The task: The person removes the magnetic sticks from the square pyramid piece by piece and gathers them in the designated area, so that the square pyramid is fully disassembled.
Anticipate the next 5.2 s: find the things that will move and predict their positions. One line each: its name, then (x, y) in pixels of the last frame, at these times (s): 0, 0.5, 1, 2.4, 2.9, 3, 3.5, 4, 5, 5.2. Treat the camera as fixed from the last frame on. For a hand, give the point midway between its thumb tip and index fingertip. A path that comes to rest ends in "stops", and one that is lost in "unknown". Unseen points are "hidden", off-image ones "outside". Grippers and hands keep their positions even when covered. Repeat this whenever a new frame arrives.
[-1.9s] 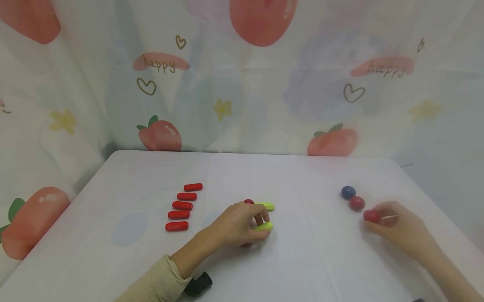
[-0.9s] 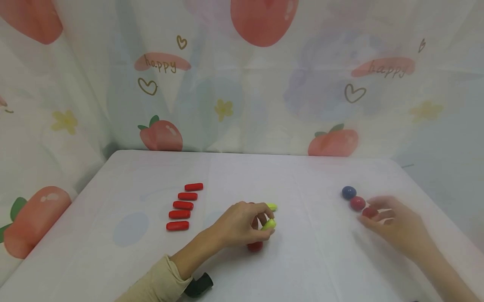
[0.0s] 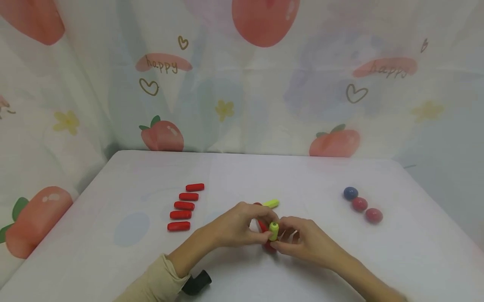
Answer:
yellow magnetic stick: (273, 232) (265, 224) (263, 226) (163, 197) stops
red magnetic ball: (270, 244) (280, 232) (280, 235) (282, 236) (282, 236) (282, 236) (284, 238) (286, 232) (348, 226) (368, 227)
red magnetic stick: (262, 225) (273, 215) (272, 217) (276, 218) (276, 218) (275, 218) (267, 226) stops
red magnetic ball: (257, 206) (266, 201) (268, 204) (273, 204) (273, 203) (272, 204) (253, 217) hidden hidden hidden
yellow magnetic stick: (271, 204) (280, 198) (282, 200) (288, 202) (288, 202) (287, 201) hidden hidden hidden hidden
left hand: (282, 232) (272, 226) (271, 227) (172, 200) (179, 195) (191, 194) (273, 219) (279, 233) stops
right hand: (281, 241) (285, 233) (283, 236) (285, 237) (285, 237) (285, 238) (288, 241) (291, 236) (352, 229) (370, 228)

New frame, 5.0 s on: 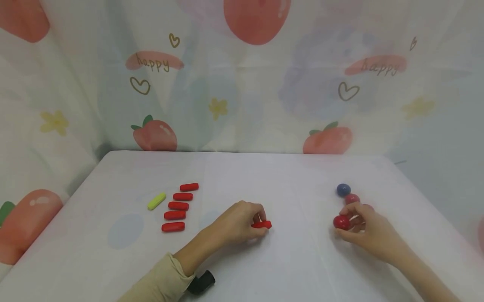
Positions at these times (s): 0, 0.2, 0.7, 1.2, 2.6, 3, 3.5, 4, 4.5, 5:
red magnetic ball: (341, 222) (360, 223) (372, 224) stops
red magnetic stick: (262, 225) (262, 225) (265, 228) (275, 224) (265, 223) (249, 208) (187, 206) (149, 214) (148, 220) (148, 220)
red magnetic ball: hidden hidden hidden (266, 240) (280, 229) (278, 230) (278, 230) (278, 231) (278, 230) (283, 225)
left hand: (273, 227) (274, 227) (278, 228) (286, 226) (272, 223) (258, 211) (195, 209) (161, 216) (161, 215) (244, 214)
right hand: (345, 225) (362, 223) (377, 224) (366, 216) (282, 232) (280, 233) unknown

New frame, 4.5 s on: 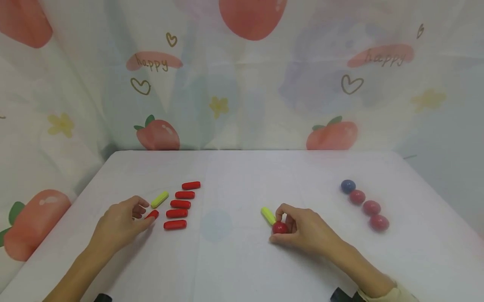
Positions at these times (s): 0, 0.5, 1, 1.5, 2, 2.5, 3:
red magnetic ball: (279, 228) (284, 223) (279, 221) (277, 220) (276, 222) (301, 204) (341, 194)
yellow magnetic stick: (268, 216) (265, 222) (260, 222) (257, 220) (252, 215) (213, 195) (206, 201)
left hand: (163, 213) (244, 212) (268, 224) (269, 222) (263, 216) (225, 197) (213, 205)
right hand: (282, 230) (287, 227) (285, 225) (284, 224) (282, 225) (307, 207) (343, 197)

